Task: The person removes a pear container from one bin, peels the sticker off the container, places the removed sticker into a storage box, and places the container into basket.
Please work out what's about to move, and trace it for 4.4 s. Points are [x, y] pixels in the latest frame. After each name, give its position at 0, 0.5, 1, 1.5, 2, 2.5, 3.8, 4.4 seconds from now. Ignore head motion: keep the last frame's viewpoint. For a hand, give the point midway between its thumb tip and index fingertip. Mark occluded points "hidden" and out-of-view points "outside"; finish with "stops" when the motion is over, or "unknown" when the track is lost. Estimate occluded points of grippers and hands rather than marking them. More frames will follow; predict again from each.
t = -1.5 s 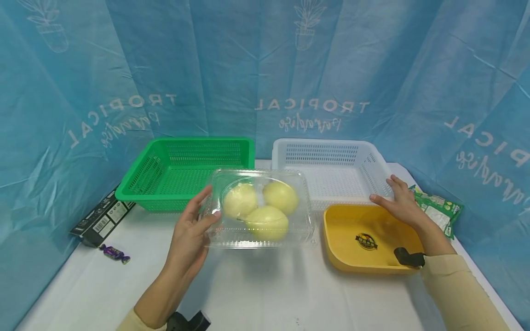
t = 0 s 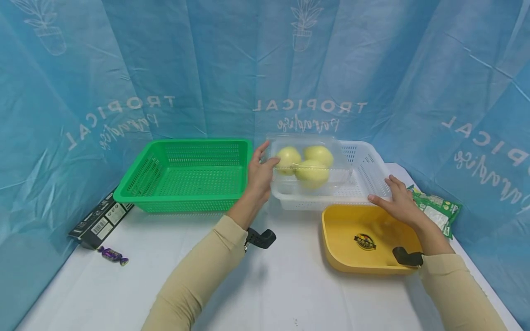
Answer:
clear plastic container of pears: [308, 165] [315, 165] [317, 170] [318, 173] [321, 175] [328, 177] stops
left hand: [269, 149] [280, 147] [288, 150] [290, 155] [294, 158] [299, 165] [302, 169] [296, 173]

